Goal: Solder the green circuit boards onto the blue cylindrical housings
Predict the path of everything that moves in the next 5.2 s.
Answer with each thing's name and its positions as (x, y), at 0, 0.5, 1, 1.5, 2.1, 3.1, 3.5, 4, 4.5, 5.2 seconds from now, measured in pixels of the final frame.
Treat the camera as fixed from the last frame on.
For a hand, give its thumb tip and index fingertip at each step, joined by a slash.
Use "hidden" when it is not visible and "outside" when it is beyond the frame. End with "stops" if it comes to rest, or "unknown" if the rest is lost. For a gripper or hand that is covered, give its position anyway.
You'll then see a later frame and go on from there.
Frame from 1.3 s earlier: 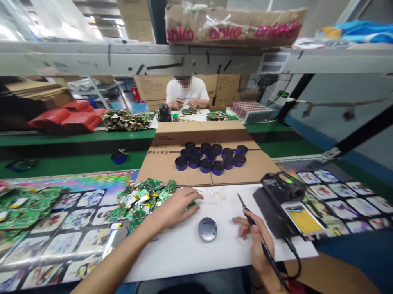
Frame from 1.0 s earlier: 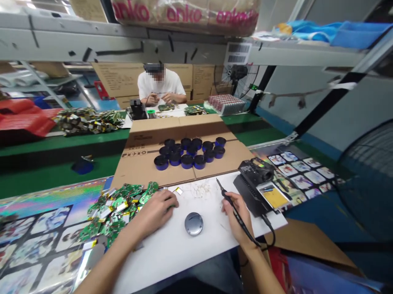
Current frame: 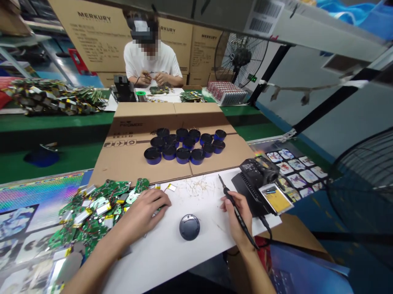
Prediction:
black soldering iron: (235, 207) (220, 222) (220, 218) (196, 206) (230, 207) (201, 218) (207, 207) (205, 206) (208, 213) (224, 214)
blue cylindrical housing: (189, 227) (189, 227) (189, 227) (189, 227) (189, 227) (185, 210) stops
green circuit board with battery: hidden (159, 207) (166, 204) (170, 214) (205, 209) (181, 217) (179, 219) (178, 219) (181, 216) (184, 212)
left hand: (166, 205)/(169, 208) (166, 207)/(167, 198) (176, 211)/(175, 192) (173, 211)/(174, 199) (187, 238)/(191, 209) (184, 208)/(180, 208) (184, 211)/(182, 213) (183, 209)/(182, 211) (179, 214)/(180, 217) (181, 215)/(183, 219)
right hand: (227, 199)/(228, 193) (212, 220)/(206, 214) (200, 223)/(203, 214) (174, 220)/(180, 204) (202, 215)/(215, 200) (187, 221)/(186, 212) (189, 212)/(192, 204) (186, 209)/(192, 202) (191, 220)/(190, 211) (223, 216)/(220, 199)

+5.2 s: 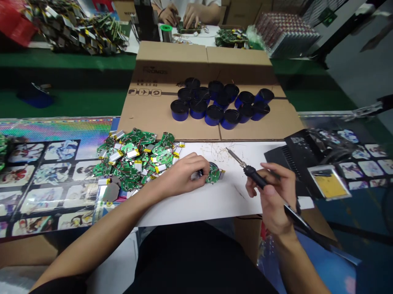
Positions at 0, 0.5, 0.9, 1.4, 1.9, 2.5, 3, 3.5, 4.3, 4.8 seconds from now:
black soldering iron: (264, 185) (262, 196) (256, 197) (256, 196) (268, 179) (233, 178) (234, 178) (234, 180) (236, 182) (265, 198)
right hand: (263, 187)/(260, 169) (247, 190)/(248, 187) (243, 192)/(242, 189) (242, 191)/(242, 189) (260, 182)/(262, 168) (216, 181)/(217, 170) (215, 178)/(217, 170) (217, 180)/(218, 172) (218, 182)/(220, 172) (264, 202)/(263, 189)

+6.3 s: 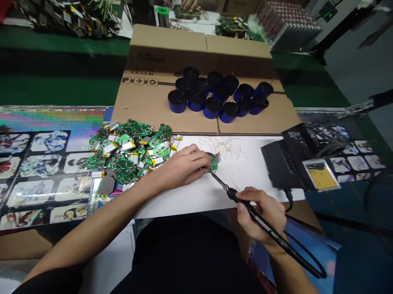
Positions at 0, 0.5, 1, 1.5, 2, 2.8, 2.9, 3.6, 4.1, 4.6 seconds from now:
black soldering iron: (249, 207) (256, 212) (258, 185) (254, 183) (249, 181) (249, 182) (250, 183) (251, 184) (247, 170) (253, 172)
blue cylindrical housing: (208, 161) (208, 162) (210, 160) (210, 163) (122, 66) (14, 40) stops
green circuit board with battery: (212, 163) (213, 164) (215, 162) (217, 166) (106, 52) outside stops
blue cylindrical housing: (177, 101) (177, 101) (177, 101) (177, 101) (177, 101) (178, 99) (178, 99) (204, 166) stops
green circuit board with battery: (165, 131) (165, 131) (165, 131) (165, 131) (165, 131) (165, 131) (165, 131) (163, 131) (217, 152) (231, 165)
left hand: (208, 169)/(207, 171) (207, 168)/(207, 172) (208, 168)/(208, 171) (213, 184)/(211, 165) (141, 95)/(123, 81) (185, 109)/(177, 88) (188, 112)/(182, 91) (166, 131)/(166, 125) (221, 147)/(205, 140) (197, 176)/(213, 159)
right hand: (240, 200)/(237, 196) (245, 204)/(244, 199) (248, 180)/(256, 173) (243, 177)/(236, 171) (237, 182)/(235, 173) (237, 182)/(235, 174) (238, 182)/(236, 174) (237, 181)/(236, 175) (217, 174)/(237, 163) (225, 174)/(238, 162)

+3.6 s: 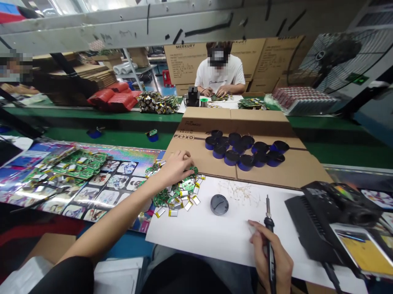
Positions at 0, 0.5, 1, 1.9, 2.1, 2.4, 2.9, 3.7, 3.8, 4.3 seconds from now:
black soldering iron: (270, 239) (255, 215) (265, 221) (259, 226) (253, 224) (238, 220) (249, 216) (242, 214) (243, 216) (243, 222)
green circuit board with battery: (192, 171) (227, 192) (243, 208) (239, 211) (234, 210) (220, 208) (219, 208) (217, 209) (218, 208) (221, 208)
left hand: (194, 171)/(194, 167) (231, 188)/(221, 182) (213, 213)/(228, 200) (225, 213)/(223, 202) (222, 199)/(220, 200) (224, 198)/(218, 197) (224, 201)/(222, 203) (221, 204)/(221, 206) (218, 205)/(219, 207) (216, 210)/(217, 214)
right hand: (254, 232)/(253, 224) (230, 214)/(244, 205) (239, 218)/(250, 207) (237, 222)/(247, 209) (232, 220)/(239, 207) (220, 217)/(223, 204) (230, 211)/(234, 204) (226, 210)/(229, 203) (224, 213)/(227, 204) (228, 222)/(228, 212)

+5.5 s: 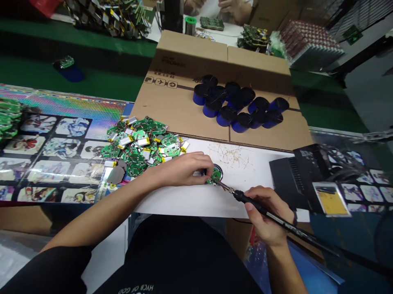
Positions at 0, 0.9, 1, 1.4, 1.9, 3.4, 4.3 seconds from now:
black soldering iron: (259, 207) (258, 205) (258, 205) (258, 206) (280, 210) (271, 201) (238, 186)
right hand: (245, 199)/(246, 196) (245, 199)/(244, 195) (244, 199)/(244, 196) (244, 199)/(244, 197) (266, 201)/(268, 197) (265, 192)/(265, 188) (217, 181)/(223, 175)

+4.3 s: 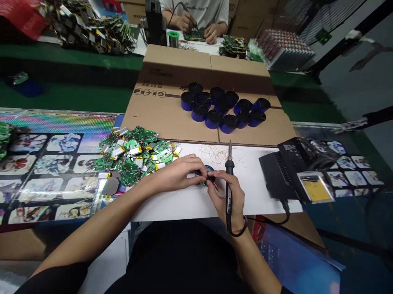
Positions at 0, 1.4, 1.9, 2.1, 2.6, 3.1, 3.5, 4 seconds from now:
black soldering iron: (229, 184) (254, 210) (245, 222) (243, 220) (244, 220) (245, 219) (268, 224) (265, 205)
green circuit board with battery: (204, 180) (212, 173) stops
right hand: (210, 182)/(214, 175) (252, 210)/(252, 199) (234, 217)/(236, 210) (233, 216)/(235, 210) (234, 214)/(235, 209) (234, 214)/(236, 208) (258, 215)/(261, 213) (258, 196)/(260, 195)

